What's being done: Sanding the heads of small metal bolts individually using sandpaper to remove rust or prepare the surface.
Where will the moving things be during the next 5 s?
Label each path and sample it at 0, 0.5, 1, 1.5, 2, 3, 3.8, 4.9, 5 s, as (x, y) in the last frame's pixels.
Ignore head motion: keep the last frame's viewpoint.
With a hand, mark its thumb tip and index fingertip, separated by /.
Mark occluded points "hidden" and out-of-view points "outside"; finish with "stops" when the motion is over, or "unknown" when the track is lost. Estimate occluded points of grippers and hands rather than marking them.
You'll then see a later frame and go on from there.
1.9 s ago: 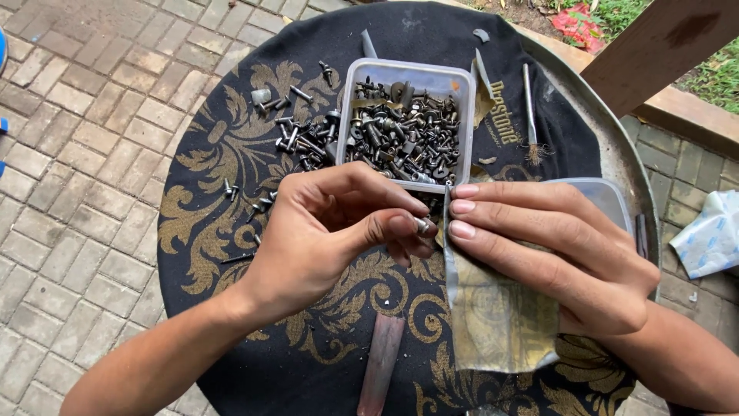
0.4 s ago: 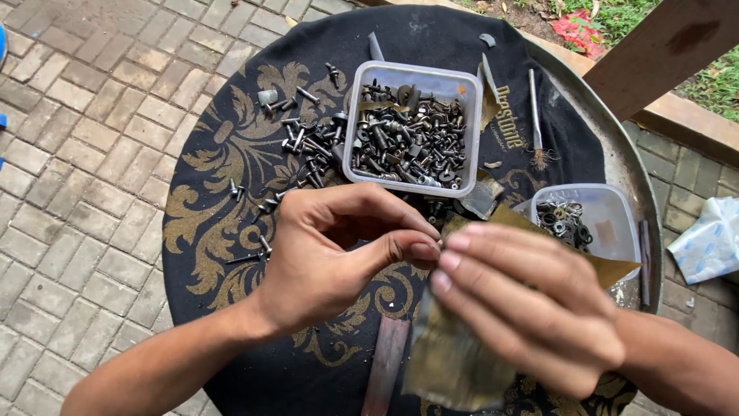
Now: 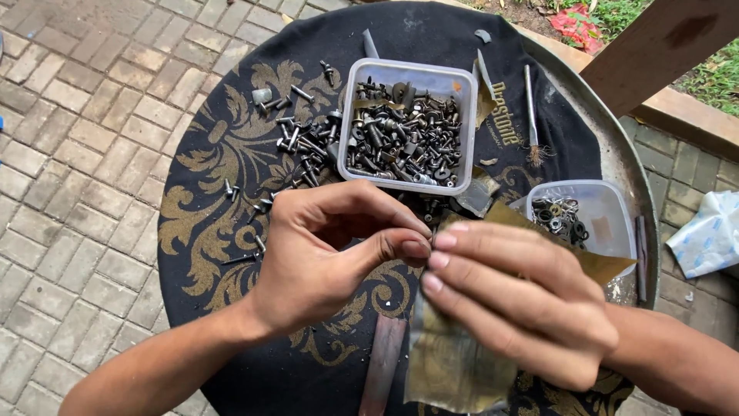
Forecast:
small silver bolt: (431, 243) (423, 240) (419, 230) (428, 240) hidden hidden (422, 248) (433, 243) (432, 243)
folded gray and yellow sandpaper: (462, 335) (488, 313) (497, 256) (461, 283) (458, 286) (455, 279) (479, 282) (473, 283) (466, 282)
left hand: (424, 242)/(420, 235) (415, 234)/(414, 226) (416, 228)/(409, 216) (421, 232)/(415, 228) (423, 237)/(417, 235) (421, 237)/(418, 233) (414, 242)/(415, 232) (418, 237)/(430, 223) (417, 235)/(429, 224)
right hand: (452, 315)/(428, 280) (468, 305)/(441, 247) (481, 254)/(482, 228) (461, 295)/(437, 265) (449, 306)/(428, 280) (443, 295)/(436, 262) (446, 271)/(458, 257) (487, 295)/(457, 274) (479, 295)/(445, 277)

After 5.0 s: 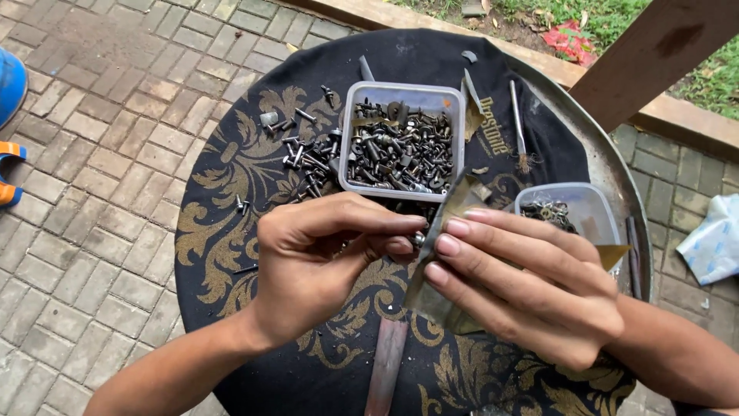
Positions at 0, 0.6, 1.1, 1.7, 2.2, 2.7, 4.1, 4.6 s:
folded gray and yellow sandpaper: (448, 272) (433, 289) (438, 278) (445, 271) (433, 276) (460, 267) (430, 275) (435, 266)
left hand: (405, 233)/(414, 222) (393, 229)/(409, 233) (397, 237)/(408, 234) (401, 240)/(409, 237) (405, 242)/(406, 236) (405, 237)/(405, 229) (408, 242)/(401, 240) (406, 237)/(399, 236)
right hand: (460, 283)/(430, 269) (434, 297)/(412, 288) (441, 291)/(425, 274) (453, 273)/(427, 263) (434, 293)/(418, 275) (473, 280)/(450, 262) (418, 276)/(418, 273) (432, 273)/(417, 264)

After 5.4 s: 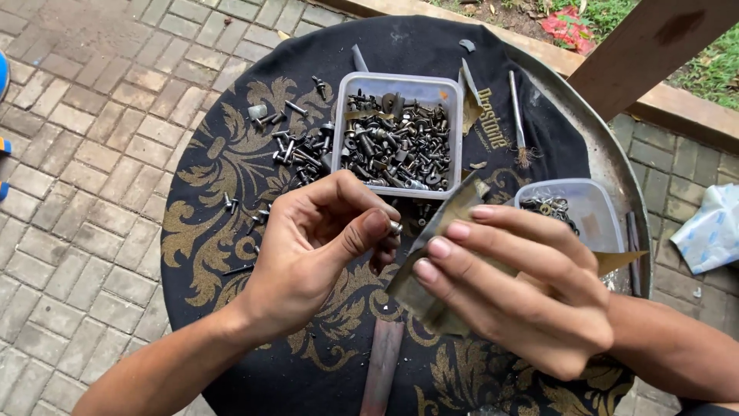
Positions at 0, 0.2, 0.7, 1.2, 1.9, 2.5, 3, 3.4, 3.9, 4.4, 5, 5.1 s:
small silver bolt: (395, 228) (404, 220) hidden hidden hidden (410, 231) (407, 232) (409, 241) (406, 244) (430, 224) (436, 157) (434, 156)
folded gray and yellow sandpaper: (441, 272) (453, 264) (441, 262) (432, 251) (425, 247) (429, 278) (428, 264) (426, 283) (428, 281) (542, 253) (530, 202) (521, 210)
left hand: (381, 220)/(386, 224) (396, 232)/(400, 214) (411, 238)/(419, 224) (405, 231)/(400, 210) (403, 224)/(408, 221) (406, 230)/(415, 238) (402, 233)/(410, 246) (404, 242)/(410, 249) (403, 241)/(409, 247) (426, 247)/(421, 216) (433, 183)/(420, 157) (431, 180)/(414, 164)
right hand: (440, 277)/(421, 267) (457, 276)/(439, 256) (429, 260)/(412, 247) (433, 263)/(407, 238) (435, 307)/(403, 257) (408, 308)/(399, 276) (421, 307)/(401, 270) (415, 323)/(395, 293) (412, 315)/(400, 286) (539, 244)/(535, 204) (529, 190)/(520, 169) (501, 192)/(512, 170)

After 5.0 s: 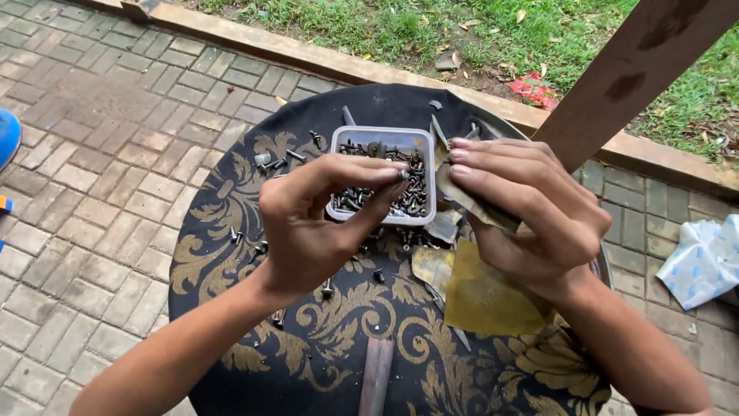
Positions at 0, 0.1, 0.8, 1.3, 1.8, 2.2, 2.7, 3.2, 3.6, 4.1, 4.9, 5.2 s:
small silver bolt: (403, 174) (402, 175) (403, 204) (405, 215) (411, 206) (412, 200) (412, 206) (412, 210) (412, 210) (417, 214) (418, 230) (416, 230)
folded gray and yellow sandpaper: (471, 202) (466, 209) (465, 234) (464, 225) (461, 227) (440, 207) (426, 206) (433, 202) (430, 199) (454, 220) (478, 197) (469, 209)
left hand: (402, 194)/(391, 174) (401, 194)/(387, 180) (413, 218)/(397, 192) (416, 231)/(404, 200) (416, 225)/(407, 190) (410, 220)/(403, 190) (405, 221)/(403, 191) (405, 213)/(406, 194) (406, 215)/(406, 204) (408, 219)/(412, 214) (410, 233)/(409, 227) (412, 232)/(408, 228)
right hand: (471, 195)/(460, 177) (452, 198)/(455, 179) (446, 239)/(454, 204) (445, 218)/(453, 192) (451, 218)/(452, 201) (450, 210)/(451, 199) (460, 229)/(434, 210) (446, 216)/(440, 207) (440, 218)/(441, 205) (429, 234)/(427, 208) (435, 255)/(423, 241) (426, 257)/(410, 263)

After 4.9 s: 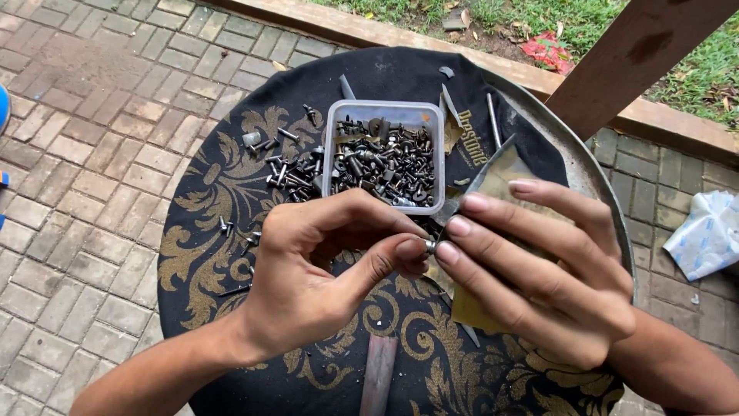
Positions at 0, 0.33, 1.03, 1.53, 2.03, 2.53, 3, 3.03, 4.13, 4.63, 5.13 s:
small silver bolt: (428, 246) (426, 247) (428, 249) (425, 248) (427, 252) (427, 248) (429, 243) (428, 241) (417, 214) (420, 202) (417, 206)
folded gray and yellow sandpaper: (502, 208) (490, 219) (489, 218) (491, 210) (513, 197) (491, 212) (485, 220) (492, 207) (426, 204) (432, 191) (463, 238)
left hand: (419, 250)/(418, 241) (420, 249)/(416, 243) (421, 249)/(416, 247) (419, 248)/(415, 249) (418, 247)/(423, 253) (414, 244)/(422, 253) (416, 239)/(419, 250) (417, 238)/(419, 250) (411, 235)/(409, 217) (413, 212)/(417, 191) (414, 211)/(417, 195)
right hand: (448, 275)/(434, 260) (437, 275)/(417, 283) (438, 270)/(419, 284) (435, 264)/(423, 275) (457, 244)/(440, 256) (427, 280)/(420, 278) (433, 268)/(421, 271) (430, 267)/(420, 271) (441, 214)/(427, 208) (435, 218)/(426, 210) (430, 230)/(420, 215)

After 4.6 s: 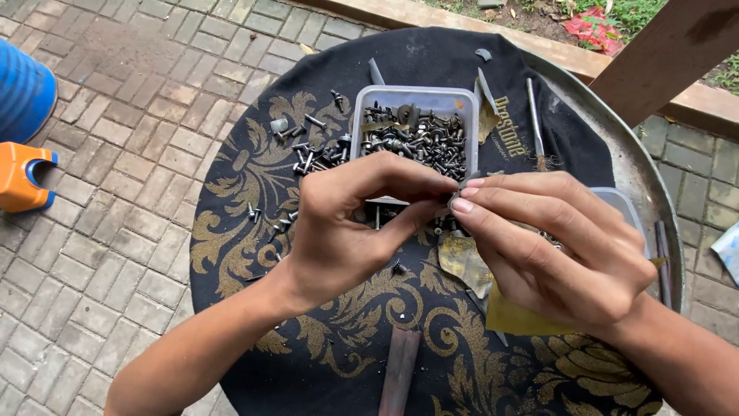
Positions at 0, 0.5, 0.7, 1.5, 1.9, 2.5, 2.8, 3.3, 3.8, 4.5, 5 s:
small silver bolt: (454, 196) (451, 200) (449, 202) (444, 209) (450, 212) (446, 217) hidden hidden hidden hidden hidden
folded gray and yellow sandpaper: (468, 185) (501, 237) (507, 235) (520, 193) (516, 200) (515, 203) (516, 202) (517, 198) (522, 199) (541, 192) (522, 193)
left hand: (445, 206)/(451, 185) (447, 206)/(451, 190) (448, 208)/(451, 190) (450, 221)/(429, 216) (447, 221)/(430, 227) (419, 208)/(431, 226) (410, 203)/(441, 223) (403, 198)/(444, 215) (417, 205)/(445, 215) (417, 199)/(435, 206) (421, 206)/(443, 201)
right hand: (470, 214)/(460, 206) (463, 227)/(453, 210) (475, 227)/(453, 210) (467, 224)/(458, 222) (450, 240)/(445, 240) (447, 248)/(437, 249) (449, 243)/(440, 244) (450, 242)/(436, 240) (454, 237)/(445, 247) (504, 250)/(466, 226) (456, 238)/(443, 236)

